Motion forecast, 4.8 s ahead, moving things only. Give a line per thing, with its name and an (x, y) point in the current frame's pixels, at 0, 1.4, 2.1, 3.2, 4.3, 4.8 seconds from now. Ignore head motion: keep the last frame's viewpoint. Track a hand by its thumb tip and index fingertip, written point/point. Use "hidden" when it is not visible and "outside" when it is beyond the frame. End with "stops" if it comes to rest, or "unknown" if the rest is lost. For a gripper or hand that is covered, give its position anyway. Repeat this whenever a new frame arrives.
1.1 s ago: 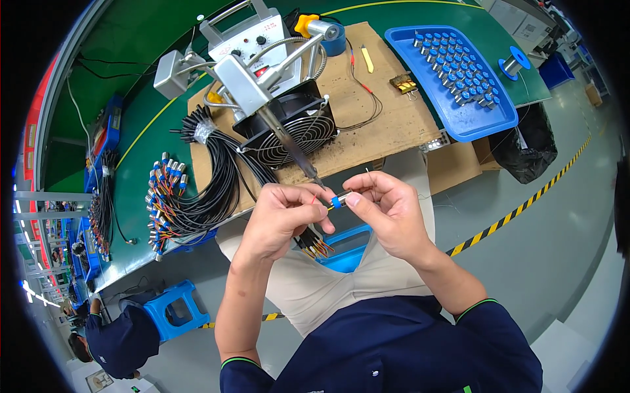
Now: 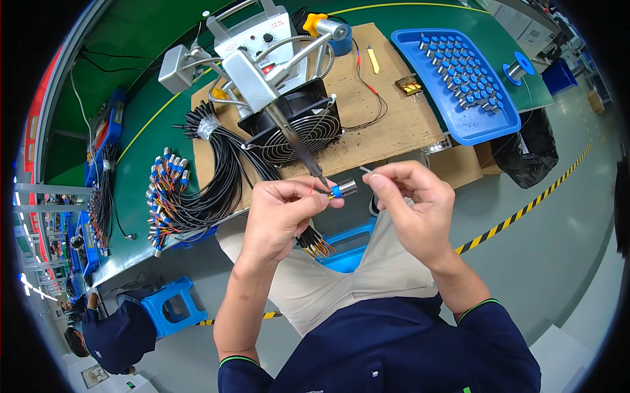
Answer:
black cable with red and yellow leads: (319, 196) (318, 192) (318, 190) (320, 195) (328, 203) (332, 206)
thin solder wire: (366, 170) (334, 195) hidden (335, 199) (344, 202) (343, 207)
right hand: (377, 177)/(373, 176) (340, 200)/(348, 199) (338, 199)/(347, 198) (341, 207)/(346, 205) (347, 209)/(352, 207) (348, 214)/(354, 211)

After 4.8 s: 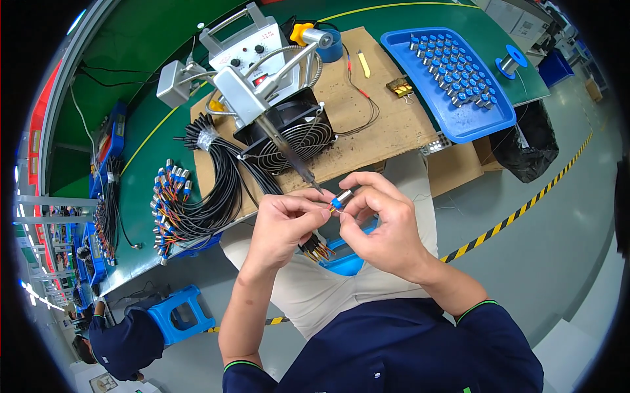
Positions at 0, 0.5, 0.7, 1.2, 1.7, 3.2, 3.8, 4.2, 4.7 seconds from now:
blue and silver push-button switch: (342, 199) (339, 197) (340, 194) (340, 193) (338, 189) (333, 187) (333, 188) stops
thin solder wire: (338, 211) (354, 181) (355, 176) (338, 201) (335, 199) (328, 199) (328, 200) (329, 201) (331, 205)
left hand: (322, 212)/(330, 211) (320, 210)/(326, 208) (320, 208)/(326, 207) (322, 207)/(329, 204) (318, 204)/(325, 201) (314, 206)/(316, 201) stops
right hand: (343, 218)/(349, 215) (364, 189)/(363, 183) (368, 184)/(363, 180) (347, 203)/(348, 205) (342, 203)/(350, 203) (335, 204)/(342, 204) (336, 207)/(342, 207) stops

